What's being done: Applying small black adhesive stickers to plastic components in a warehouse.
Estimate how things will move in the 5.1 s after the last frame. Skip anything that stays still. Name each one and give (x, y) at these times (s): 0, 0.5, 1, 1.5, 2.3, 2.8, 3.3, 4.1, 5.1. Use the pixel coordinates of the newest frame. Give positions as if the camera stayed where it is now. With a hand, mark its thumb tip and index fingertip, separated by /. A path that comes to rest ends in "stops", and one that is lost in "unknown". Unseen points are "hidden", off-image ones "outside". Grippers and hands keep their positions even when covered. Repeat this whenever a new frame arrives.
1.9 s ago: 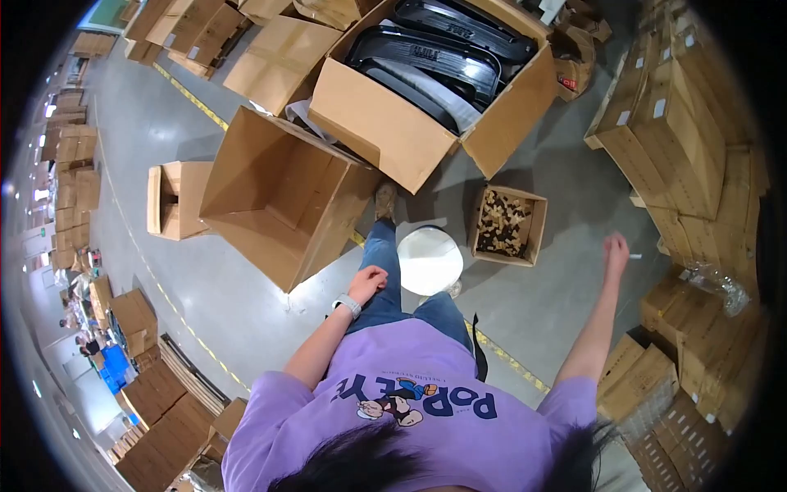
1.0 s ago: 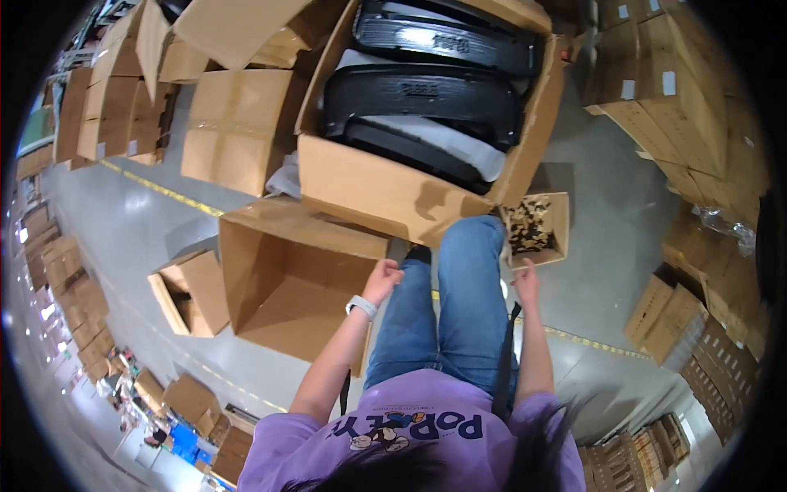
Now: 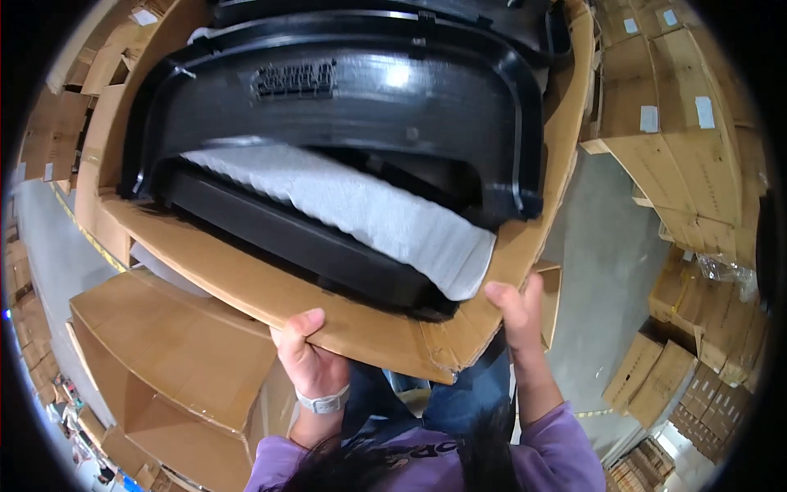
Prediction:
large cardboard box of plastic parts: (338, 172) (315, 101) (336, 105) (340, 146) stops
small cardboard box of stickers: (547, 301) (547, 301) (547, 301) (547, 301) (503, 301) (637, 261) (634, 240) (538, 297) (539, 290)
black curved plastic panel: (326, 98) (326, 98) (302, 76) hidden (414, 389) (430, 427) (423, 427) (436, 410) (442, 410)
left hand: (305, 307)/(291, 285) (300, 274)/(287, 258) (312, 280)/(293, 251) (237, 478)/(191, 411) (375, 428)/(364, 416) (431, 429)/(422, 421) (433, 420)/(424, 416) (413, 424)/(413, 419) (416, 421)/(409, 419)
right hand: (494, 281)/(491, 263) (465, 237)/(475, 246) (391, 128)/(403, 126) outside (497, 339)/(495, 336) (623, 309)/(624, 302) (660, 289)/(658, 276) (528, 314)/(539, 309) (500, 267)/(501, 263)

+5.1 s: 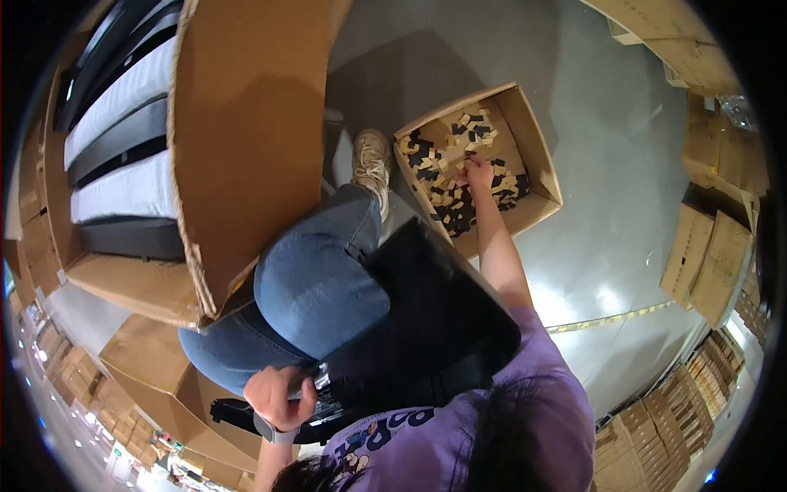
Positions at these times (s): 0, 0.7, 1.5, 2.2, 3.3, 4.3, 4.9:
black curved plastic panel: (387, 357) (311, 372) (311, 384) stops
small black adhesive sticker: hidden (536, 327) (222, 418) (250, 447) (247, 434) (259, 428) (277, 443)
left hand: (306, 378)/(294, 375) (279, 367)/(262, 365) (238, 430)/(249, 425) (255, 453)/(252, 449) (257, 437)/(251, 441) (263, 433)/(263, 420) (275, 454)/(274, 452)
right hand: (466, 160)/(470, 155) (584, 323)/(579, 294) (226, 424)/(215, 409) (233, 442)/(244, 439) (255, 442)/(251, 426) (265, 432)/(259, 432) (290, 437)/(288, 432)

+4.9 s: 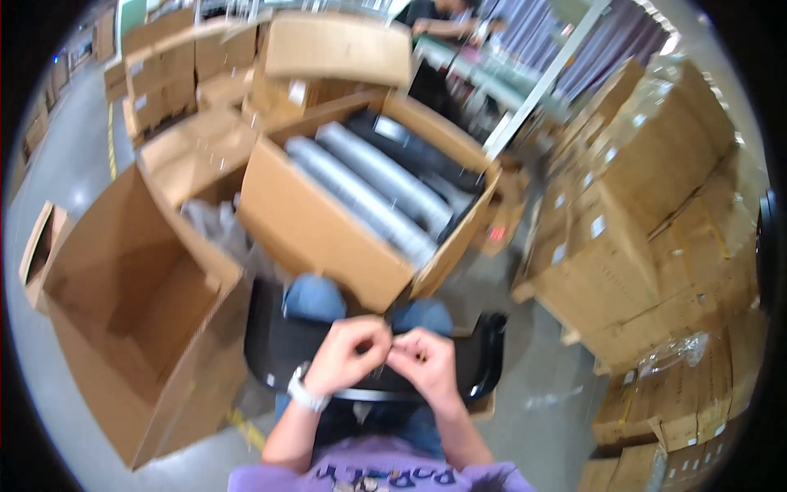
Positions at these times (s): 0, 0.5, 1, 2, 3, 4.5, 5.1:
black curved plastic panel: (373, 363) (373, 363) (373, 363) (373, 363) (373, 363) (245, 310) (176, 346)
small black adhesive sticker: (392, 343) (419, 368) (408, 367) (408, 368) (407, 370) hidden hidden
left hand: (387, 347)/(381, 349) (355, 334)/(350, 339) (350, 334)/(344, 338) unknown
right hand: (390, 353)/(394, 348) (429, 375)/(432, 371) (414, 375)/(420, 383) (414, 376)/(420, 386) (414, 382)/(416, 381) (469, 287)/(458, 278) (413, 320)/(411, 320)

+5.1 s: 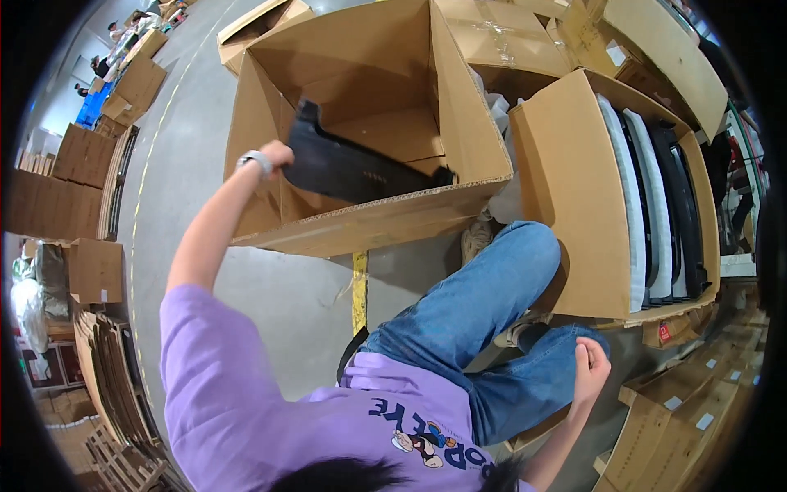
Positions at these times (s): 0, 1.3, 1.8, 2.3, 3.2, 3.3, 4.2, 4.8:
black curved plastic panel: (363, 172) hidden hidden (446, 181) hidden hidden hidden hidden
black curved plastic panel: hidden (607, 187) (607, 187) (637, 167) (621, 342) (578, 346) (520, 359) (520, 359)
left hand: (289, 161)/(282, 168) (628, 296)/(628, 294) (650, 276)/(646, 272) (657, 275)/(650, 271) (499, 318)/(517, 285) (475, 303)/(476, 264) (562, 347)/(563, 342) (573, 347)/(574, 346)
right hand: (579, 346)/(577, 344) (562, 390)/(558, 388) (650, 236)/(655, 246) (666, 203)/(667, 205) (593, 383)/(590, 380) (540, 381)/(534, 378) (594, 358)/(596, 339) (566, 354)/(579, 352)

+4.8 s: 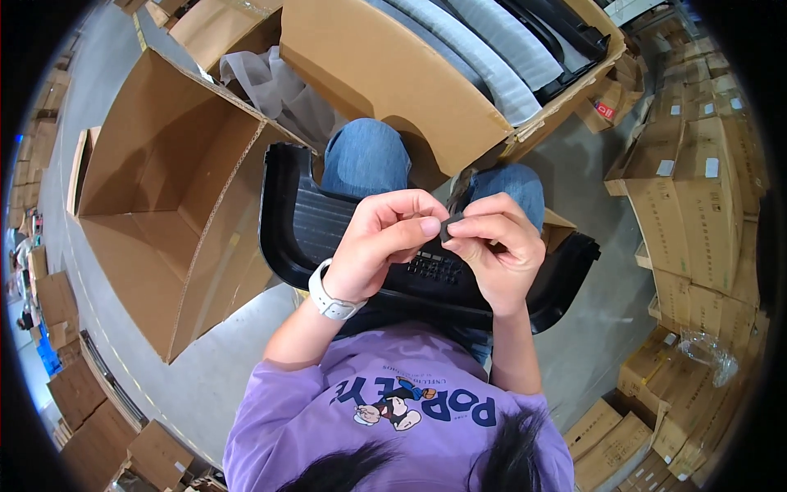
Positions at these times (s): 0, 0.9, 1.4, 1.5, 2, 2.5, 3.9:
small black adhesive sticker: (450, 228) (447, 211) (442, 212) (441, 214) (439, 232) (465, 277) (462, 276)
left hand: (437, 227)/(442, 223) (444, 216)/(440, 208) (438, 217)/(437, 211) (436, 218)/(435, 215) (428, 242)/(424, 243) (352, 224)/(348, 229) (379, 210)/(373, 228)
right hand: (444, 237)/(455, 225) (447, 222)/(455, 211) (444, 225)/(451, 213) (442, 227)/(449, 215) (444, 241)/(439, 231) (469, 290)/(474, 289) (468, 303)/(461, 279)

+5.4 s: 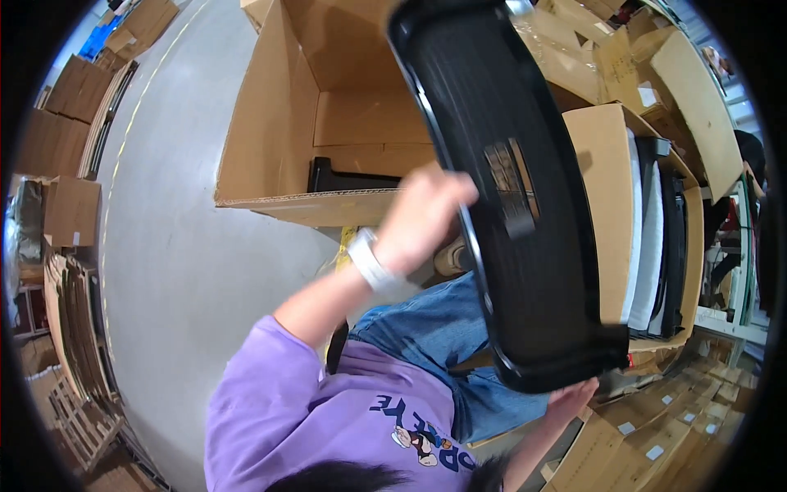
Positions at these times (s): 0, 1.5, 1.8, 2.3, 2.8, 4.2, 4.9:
black curved plastic panel: (510, 191) (391, 103) (404, 119) stops
black curved plastic panel: hidden hidden (636, 199) (663, 238) (669, 257) (542, 376) (542, 376)
left hand: (471, 191)/(464, 204) (400, 115)/(394, 120) (432, 83)/(430, 90) (517, 92)/(519, 100) (661, 263)/(655, 244) (583, 369)/(589, 361) (576, 363)/(582, 358)
right hand: (596, 372)/(589, 353) (598, 294)/(595, 291) (633, 261)/(631, 269) (672, 274)/(669, 285) (613, 306)/(623, 309) (597, 370)/(607, 356) (593, 365)/(594, 360)

